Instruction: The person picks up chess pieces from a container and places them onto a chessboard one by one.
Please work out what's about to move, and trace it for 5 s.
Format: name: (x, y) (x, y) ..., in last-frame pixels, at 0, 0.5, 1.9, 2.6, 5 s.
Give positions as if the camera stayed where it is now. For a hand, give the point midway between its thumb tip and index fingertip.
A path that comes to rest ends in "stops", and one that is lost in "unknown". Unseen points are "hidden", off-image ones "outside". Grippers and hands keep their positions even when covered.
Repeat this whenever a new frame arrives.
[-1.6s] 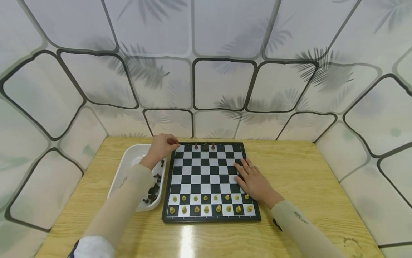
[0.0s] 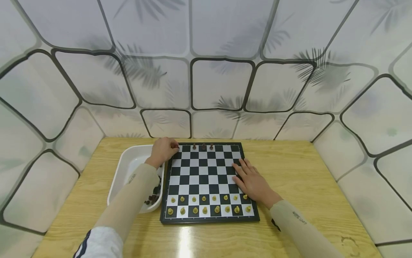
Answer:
left hand: (178, 147) (178, 147) (178, 145) (160, 152) (156, 167)

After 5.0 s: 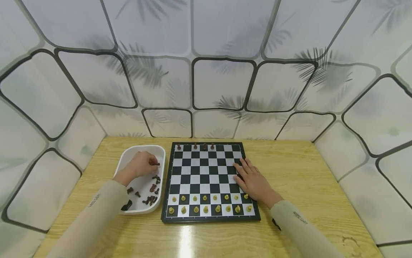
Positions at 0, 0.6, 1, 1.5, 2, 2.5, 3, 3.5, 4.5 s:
dark brown chess rook: (156, 164) (152, 154) (155, 148) (167, 145) (184, 145) (204, 145) (220, 145) (228, 146) (235, 147)
left hand: (158, 166) (153, 156) (156, 150) (169, 146) (187, 146) (207, 147) (223, 146) (231, 148) (238, 146)

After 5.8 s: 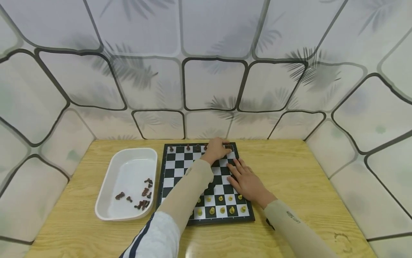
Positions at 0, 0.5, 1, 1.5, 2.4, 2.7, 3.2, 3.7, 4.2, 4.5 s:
left hand: (230, 145) (229, 140) (213, 141) (190, 146) (153, 163) (148, 171) (147, 178) stops

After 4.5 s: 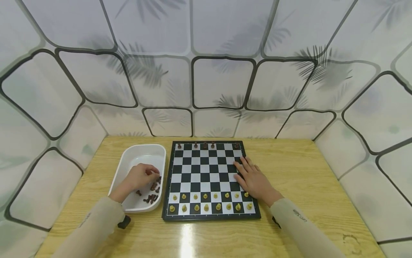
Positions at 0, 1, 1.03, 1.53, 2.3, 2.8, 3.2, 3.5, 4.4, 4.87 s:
dark brown chess pawn: (156, 175) (157, 172) (157, 172) (154, 168) (159, 155) (173, 151) (180, 149) (188, 149) (212, 149) (222, 150)
left hand: (158, 175) (161, 175) (160, 175) (157, 170) (162, 156) (175, 152) (183, 151) (190, 151) (214, 149) (224, 151)

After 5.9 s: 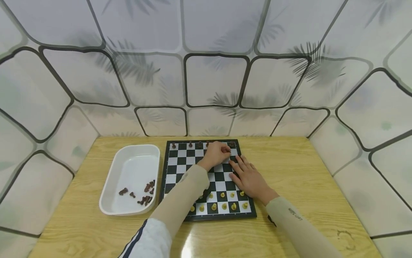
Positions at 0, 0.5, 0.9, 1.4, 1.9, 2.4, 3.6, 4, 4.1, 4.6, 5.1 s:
left hand: (231, 152) (233, 151) (234, 149) (232, 150) (223, 149) (206, 148) (159, 160) (151, 175) (150, 176) (152, 185) (152, 187)

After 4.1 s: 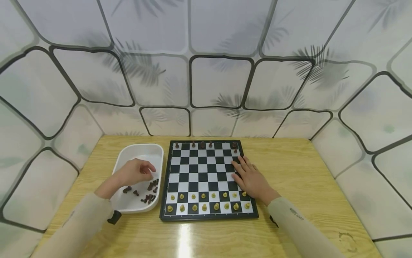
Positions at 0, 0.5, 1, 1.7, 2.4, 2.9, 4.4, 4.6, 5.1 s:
tall dark brown chess piece: (151, 186) (151, 186) (153, 185) (152, 182) (150, 164) (149, 159) (184, 151) (192, 148) (209, 144)
left hand: (154, 175) (156, 184) (156, 186) (154, 183) (151, 167) (153, 162) (187, 154) (195, 151) (213, 147)

